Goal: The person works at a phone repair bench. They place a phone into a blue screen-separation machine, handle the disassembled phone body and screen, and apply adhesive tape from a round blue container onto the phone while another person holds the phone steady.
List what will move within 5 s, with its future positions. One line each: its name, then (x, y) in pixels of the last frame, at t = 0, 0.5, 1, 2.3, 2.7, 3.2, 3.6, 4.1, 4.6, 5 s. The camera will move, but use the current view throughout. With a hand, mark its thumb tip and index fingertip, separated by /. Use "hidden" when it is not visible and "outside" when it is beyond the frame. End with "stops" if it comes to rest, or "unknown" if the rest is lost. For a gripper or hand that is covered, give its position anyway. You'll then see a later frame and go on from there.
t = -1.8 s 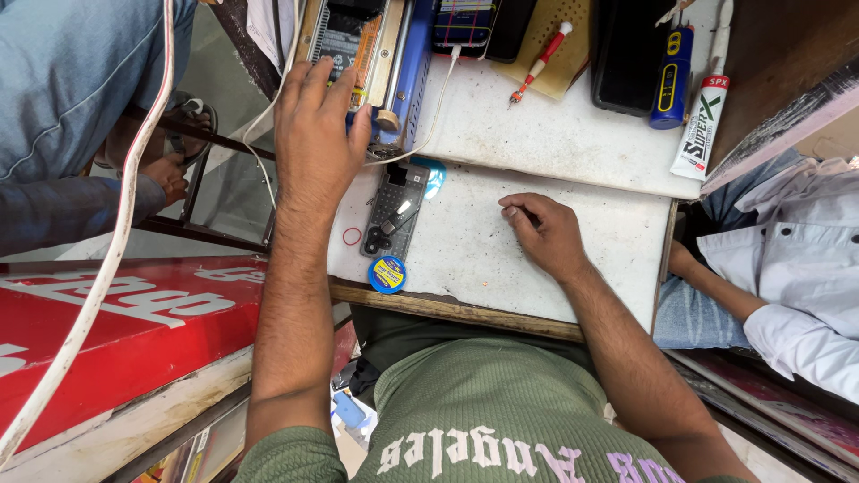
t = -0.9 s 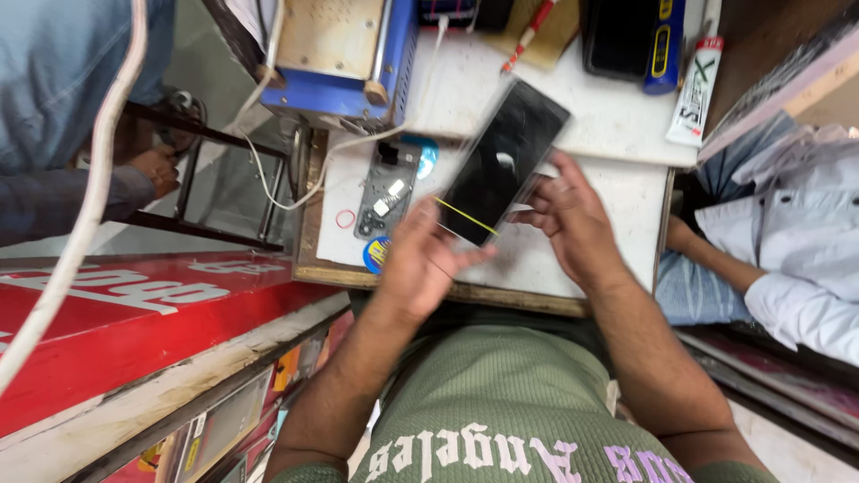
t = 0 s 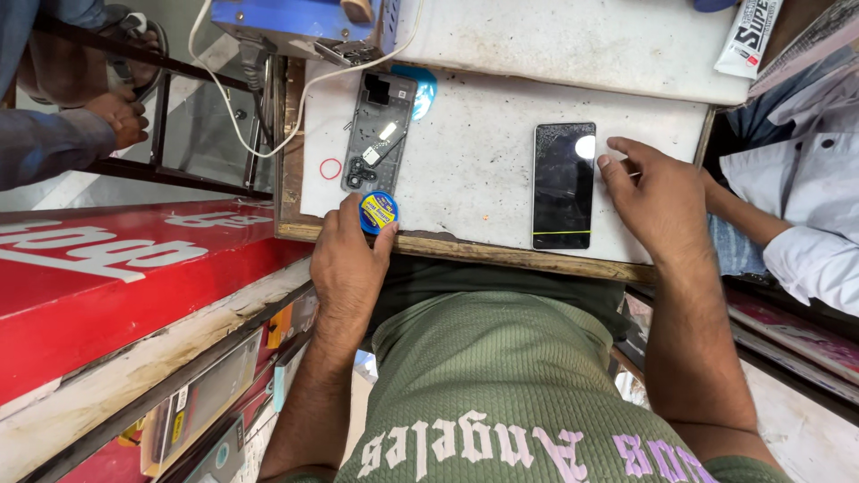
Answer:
smartphone with cracked screen: (564, 185) (559, 185) (554, 200) stops
round blue spool with yellow label: (377, 212) (384, 221) (259, 188) (259, 202) (242, 190) (505, 307) (459, 204) (413, 155) (386, 151) (390, 137)
wooden sliding tray with white mat: (491, 166) (491, 166) (490, 167) (490, 183) (487, 175) (473, 178) stops
left hand: (395, 230)/(356, 199) (386, 228)/(369, 216) (252, 181)/(259, 183) (242, 186)/(246, 183) (231, 182)/(234, 181) (495, 315)/(512, 295) (458, 207)/(477, 176) (409, 149)/(412, 126) (389, 145)/(401, 131) (416, 144)/(405, 122)
right hand: (603, 164)/(615, 142) (544, 220)/(576, 154) (657, 225)/(687, 197) (657, 245)/(678, 220) (654, 244)/(672, 222) (558, 293)/(551, 234) (639, 227)/(606, 250) (775, 157)/(731, 189) (843, 140)/(795, 168) (667, 213)/(693, 237)

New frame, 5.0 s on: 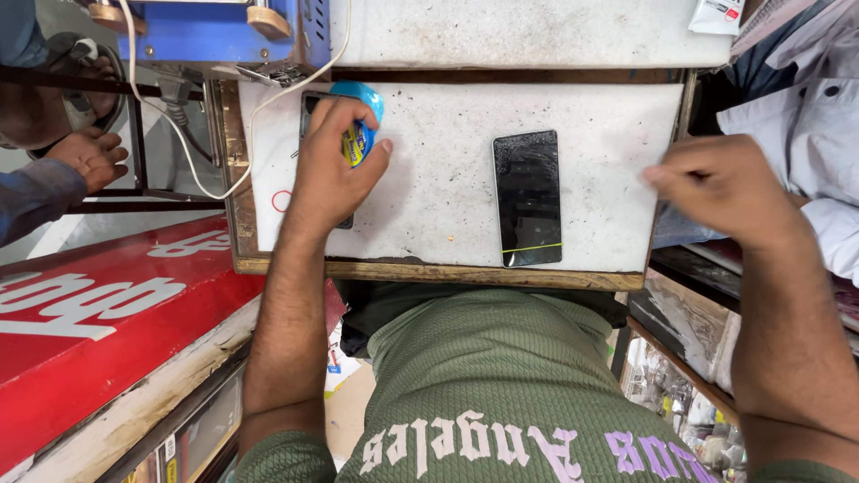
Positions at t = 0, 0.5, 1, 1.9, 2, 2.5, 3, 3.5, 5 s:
round blue spool with yellow label: (354, 142) (396, 147) (409, 166) (412, 171) (414, 172) (420, 173) (402, 170) (421, 163) (393, 155)
left hand: (386, 144)/(370, 123) (411, 165)/(437, 141) (427, 184)/(449, 161) (425, 185)/(448, 161) (429, 183)/(451, 160) (434, 183)/(457, 159) (414, 183)/(438, 158) (443, 180)/(454, 146) (414, 172)/(426, 148)
right hand: (662, 183)/(693, 203) (604, 131)/(630, 124) (620, 129)/(651, 120) (613, 133)/(642, 132) (577, 121)/(585, 112) (652, 137)/(644, 122) (640, 141)/(665, 138) (660, 153)/(690, 152) (577, 245)/(506, 252)

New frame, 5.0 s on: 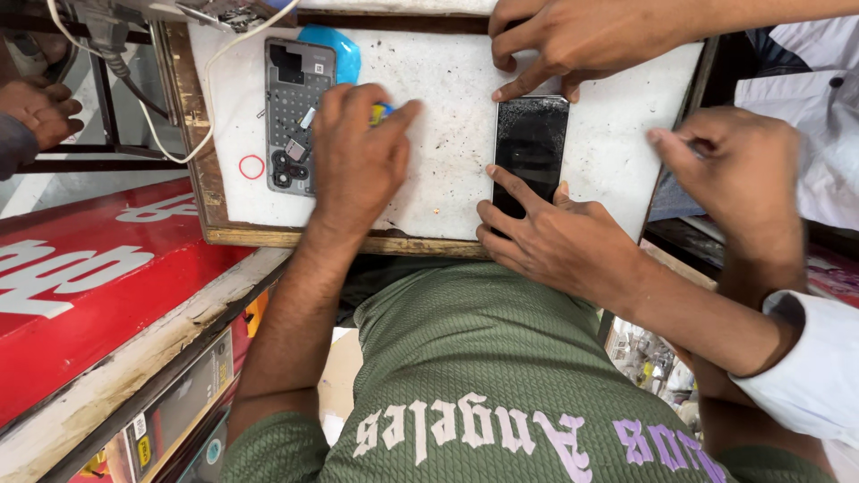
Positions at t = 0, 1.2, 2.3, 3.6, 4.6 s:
round blue spool with yellow label: (378, 115) (415, 128) (205, 164) (178, 223) (191, 202)
left hand: (401, 135)/(414, 109) (441, 162)/(427, 98) (202, 144)/(203, 132) (186, 193)/(171, 201) (208, 179)/(194, 183)

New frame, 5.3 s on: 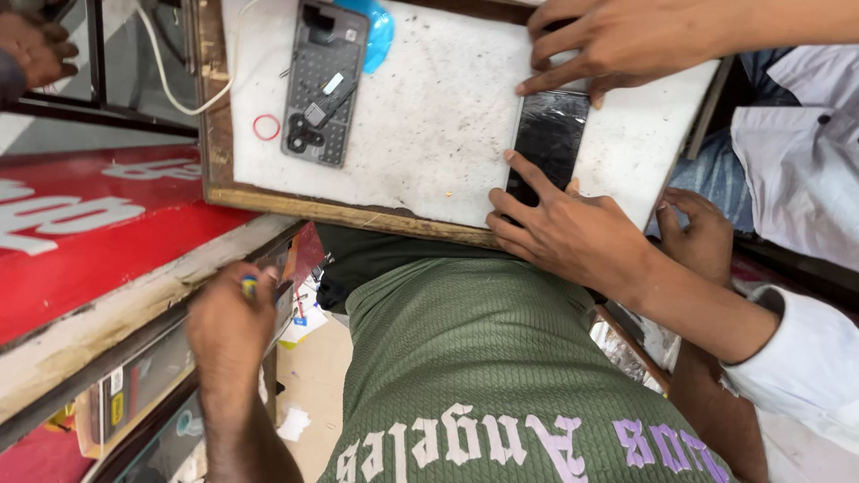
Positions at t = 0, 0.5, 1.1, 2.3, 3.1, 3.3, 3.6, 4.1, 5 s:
round blue spool with yellow label: (251, 286) (278, 319) hidden (431, 135) (433, 99) (432, 98) (432, 105) (439, 113) (291, 136)
left hand: (270, 273)/(250, 278) (284, 298)/(277, 304) (354, 275)/(340, 274) (457, 124)/(466, 110) (440, 123)/(461, 91) (442, 127)/(461, 91) (444, 137)/(461, 98) (457, 139)/(468, 96) (295, 119)/(304, 103)
right hand: (575, 190)/(509, 193) (598, 204)/(507, 215) (595, 199)/(517, 209) (575, 209)/(511, 213) (577, 199)/(500, 212) (566, 194)/(496, 194) (554, 189)/(487, 175) (581, 194)/(501, 213) (581, 193)/(493, 212)

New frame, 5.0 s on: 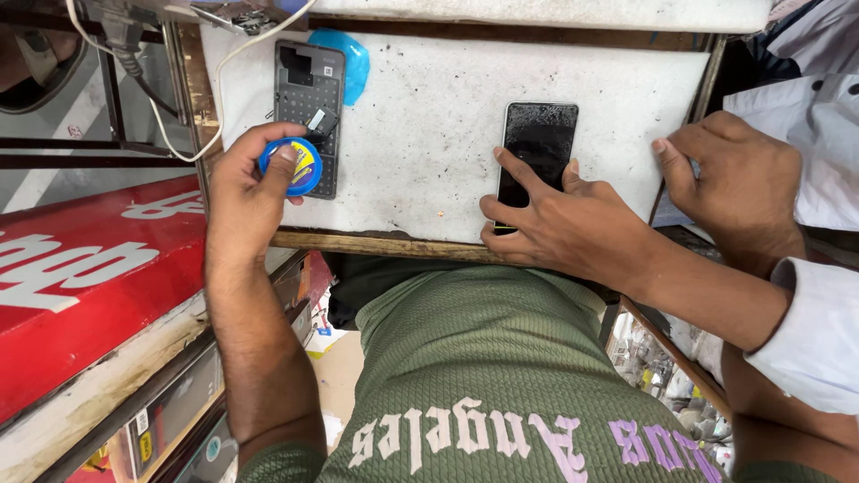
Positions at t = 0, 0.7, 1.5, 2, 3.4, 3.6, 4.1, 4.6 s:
round blue spool with yellow label: (290, 166) (391, 156) (306, 195) (269, 192) (246, 280) (297, 305) (329, 344) (356, 295)
left hand: (291, 150)/(299, 133) (398, 144)/(407, 131) (312, 183)/(312, 163) (272, 172)/(272, 158) (259, 251)/(259, 255) (308, 279)/(314, 287) (344, 328)/(339, 336) (392, 242)/(382, 240)
right hand: (583, 193)/(496, 220) (563, 208)/(481, 217) (579, 178)/(496, 216) (582, 189)/(501, 215) (581, 179)/(495, 204) (588, 200)/(509, 220) (554, 216)/(513, 205) (582, 169)/(515, 174)

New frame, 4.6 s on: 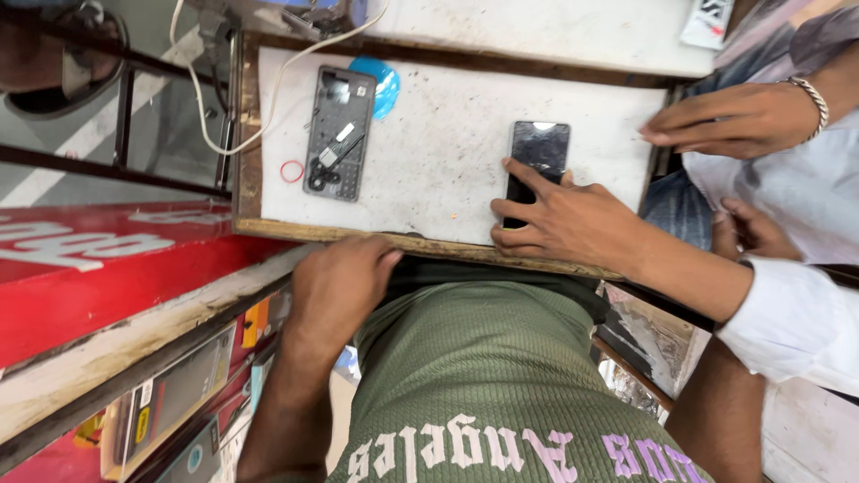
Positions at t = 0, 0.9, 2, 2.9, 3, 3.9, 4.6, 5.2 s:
round blue spool with yellow label: (349, 317) (440, 175) (435, 155) (432, 167) (408, 163) (300, 184) (378, 164) (318, 146)
left hand: (396, 254)/(385, 253) (441, 152)/(453, 140) (449, 184)/(461, 149) (447, 182)/(453, 139) (417, 166)/(417, 123) (316, 167)/(318, 156) (391, 156)/(394, 141) (330, 129)/(335, 123)
right hand: (566, 203)/(508, 205) (603, 287)/(523, 279) (571, 230)/(509, 245) (574, 221)/(502, 244) (572, 221)/(504, 242) (565, 225)/(516, 234) (583, 217)/(504, 242) (571, 220)/(500, 240)

